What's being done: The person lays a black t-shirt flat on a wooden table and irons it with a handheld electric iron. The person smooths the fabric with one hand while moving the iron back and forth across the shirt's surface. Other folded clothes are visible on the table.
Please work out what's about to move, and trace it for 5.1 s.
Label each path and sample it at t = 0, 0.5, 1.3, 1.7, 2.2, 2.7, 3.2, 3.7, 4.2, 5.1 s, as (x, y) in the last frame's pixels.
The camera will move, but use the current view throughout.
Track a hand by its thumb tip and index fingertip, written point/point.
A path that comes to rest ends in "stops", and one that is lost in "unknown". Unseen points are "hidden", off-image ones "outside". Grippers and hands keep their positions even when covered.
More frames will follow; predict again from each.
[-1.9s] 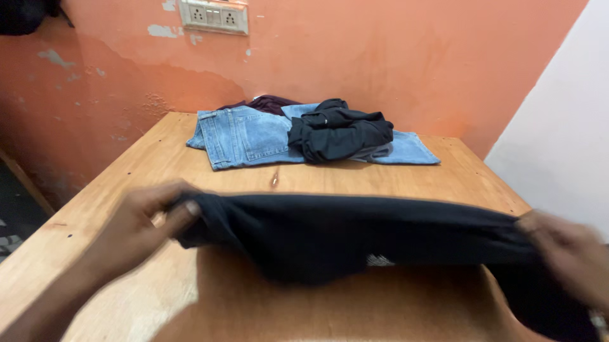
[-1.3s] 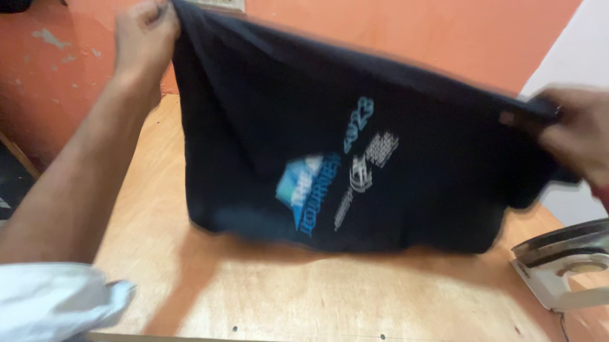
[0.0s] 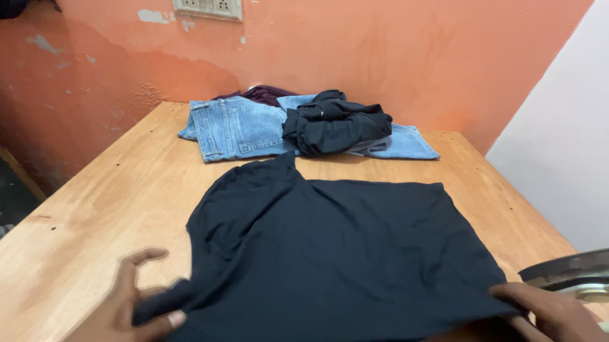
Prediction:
black t-shirt: (333, 261) (333, 265) (327, 238) (332, 239) (325, 251) (324, 251) (332, 254) (336, 256) (327, 255) (341, 240)
left hand: (172, 301)/(153, 260) (166, 270)/(159, 249) (240, 143)/(238, 139) (248, 157)/(232, 136) (187, 307)/(163, 263) (166, 311)/(158, 273) (177, 313)/(189, 299) (156, 304)/(165, 295) (161, 319)/(153, 319) (271, 158)/(270, 151)
right hand: (512, 319)/(494, 291) (474, 283)/(475, 270) (434, 170)/(437, 171) (419, 189)/(432, 177) (451, 323)/(458, 272) (479, 304)/(491, 291) outside/(477, 312) (540, 328)/(516, 295) (503, 318)/(492, 301) (425, 182)/(424, 181)

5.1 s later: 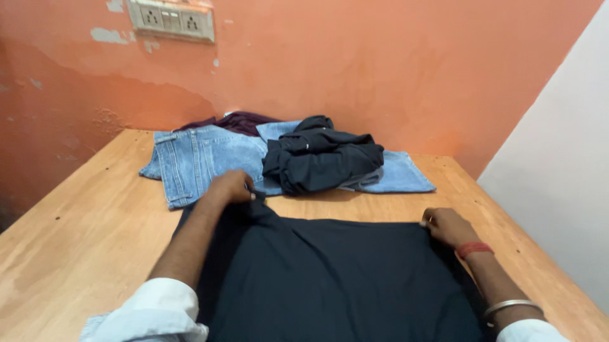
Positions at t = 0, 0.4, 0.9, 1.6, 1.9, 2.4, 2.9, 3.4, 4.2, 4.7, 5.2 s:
black t-shirt: (333, 290) (337, 279) (323, 296) (309, 310) (290, 316) stops
left hand: (251, 199)/(250, 189) (251, 156)/(249, 150) (227, 214)/(204, 203) (197, 233)/(177, 211) (176, 332)/(172, 286) outside unknown
right hand: (426, 222)/(425, 220) (432, 198)/(435, 199) (435, 224)/(445, 230) (421, 220)/(439, 206) outside/(430, 324) outside outside (411, 240)/(414, 223) (440, 297)/(436, 270) outside/(459, 313) outside

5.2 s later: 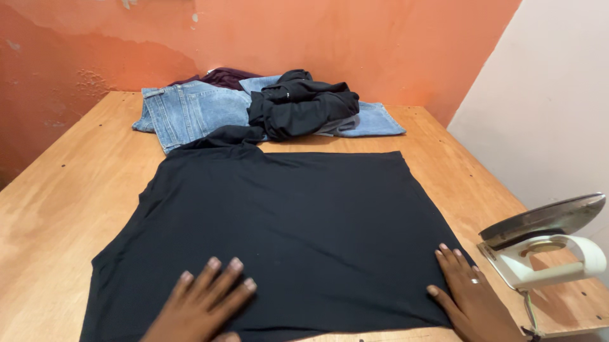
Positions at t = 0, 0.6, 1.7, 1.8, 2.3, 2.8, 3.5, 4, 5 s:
white electric iron: (542, 245) (542, 245) (414, 254) (403, 239) (388, 187) (393, 217) (360, 183) (360, 198) (367, 213)
left hand: (235, 328)/(242, 281) (242, 326)/(256, 291) (254, 216)/(260, 189) (241, 214)/(247, 187) (239, 214)/(243, 188) (221, 202)/(219, 178) (223, 200)/(218, 176) (219, 200)/(222, 178) (218, 199)/(222, 179)
right hand: (436, 288)/(442, 250) (494, 275)/(503, 255) (395, 209)/(413, 223) (381, 198)/(403, 212) (379, 169)/(388, 165) (389, 197)/(390, 187) (357, 168)/(359, 163) (355, 183)/(354, 181) (352, 198)/(362, 200)

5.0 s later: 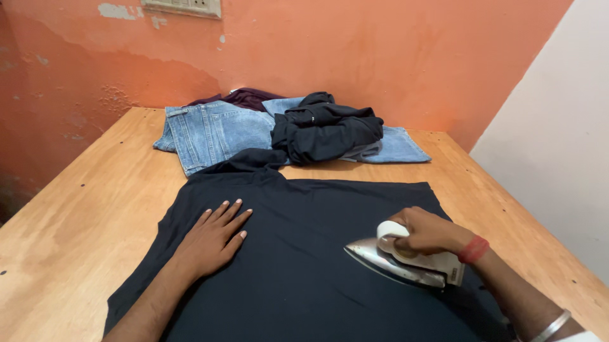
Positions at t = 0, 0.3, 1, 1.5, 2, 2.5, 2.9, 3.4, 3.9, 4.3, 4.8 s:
white electric iron: (404, 258) (382, 244) (370, 241) (429, 270) outside (409, 283) (443, 336) (342, 280) (391, 278) (338, 242) (369, 267)
left hand: (243, 233)/(248, 211) (244, 234)/(249, 211) (244, 235)/(248, 211) outside/(352, 316) outside outside (291, 329)/(308, 295) (243, 254)/(249, 225) (241, 254)/(247, 225) (238, 250)/(241, 221) (233, 247)/(234, 219)
right hand: (388, 241)/(398, 243) (377, 229)/(384, 230) (366, 225)/(367, 225) (418, 248)/(419, 246) (460, 280)/(469, 302) (388, 229)/(393, 249) (415, 289)/(416, 297) (316, 244)/(333, 245) (367, 242)/(370, 235) (314, 207)/(334, 217) (343, 225)/(359, 238)

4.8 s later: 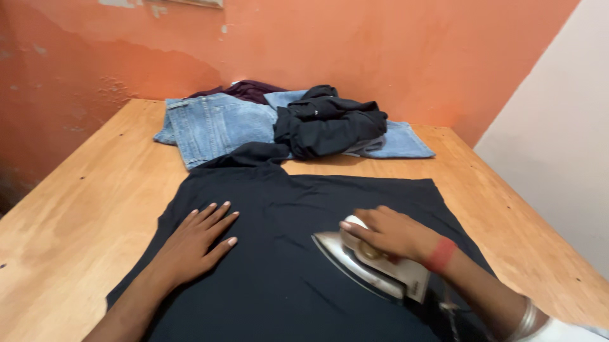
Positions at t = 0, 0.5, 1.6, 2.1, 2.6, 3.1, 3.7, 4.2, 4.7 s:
white electric iron: (371, 262) (426, 217) (439, 221) (484, 301) (418, 288) (415, 320) (356, 311) (421, 329) (399, 341)
left hand: (232, 241)/(233, 213) (234, 237)/(238, 208) (232, 239)/(236, 211) (232, 240)/(235, 212) (235, 241)/(237, 213) (233, 241)/(234, 213) (231, 239)/(232, 212) outside/(264, 301) outside/(267, 319)
right hand: (345, 220)/(361, 233) (411, 171)/(426, 193) (427, 177)/(439, 196) (454, 240)/(470, 271) (385, 254)/(401, 244) (415, 308)/(396, 272) (348, 289)/(358, 275) (412, 304)/(431, 296) (386, 322)/(392, 295)

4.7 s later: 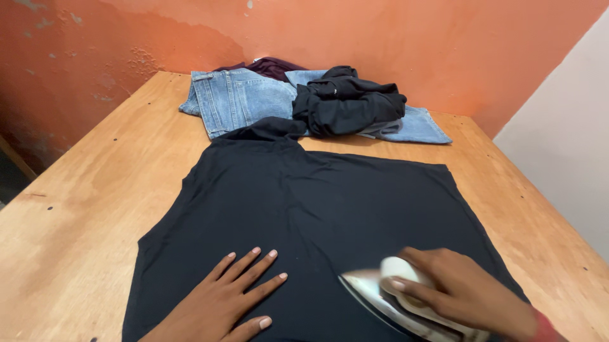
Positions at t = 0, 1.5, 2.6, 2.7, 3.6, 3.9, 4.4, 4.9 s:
white electric iron: (404, 302) (383, 268) (354, 212) (370, 212) (324, 186) (365, 188) (296, 160) (305, 181)
left hand: (270, 321)/(281, 276) (245, 287)/(258, 249) (239, 201)/(236, 173) (238, 201)/(233, 172) (229, 194)/(224, 169) (229, 193)/(223, 168) (229, 191)/(223, 167) (223, 190)/(215, 165)
right hand: (394, 283)/(400, 263) (373, 239)/(382, 235) (351, 189)/(356, 179) (365, 187)/(373, 179) (313, 160)/(328, 158) (354, 158)/(365, 159) (281, 131)/(295, 134) (288, 155)/(306, 156)

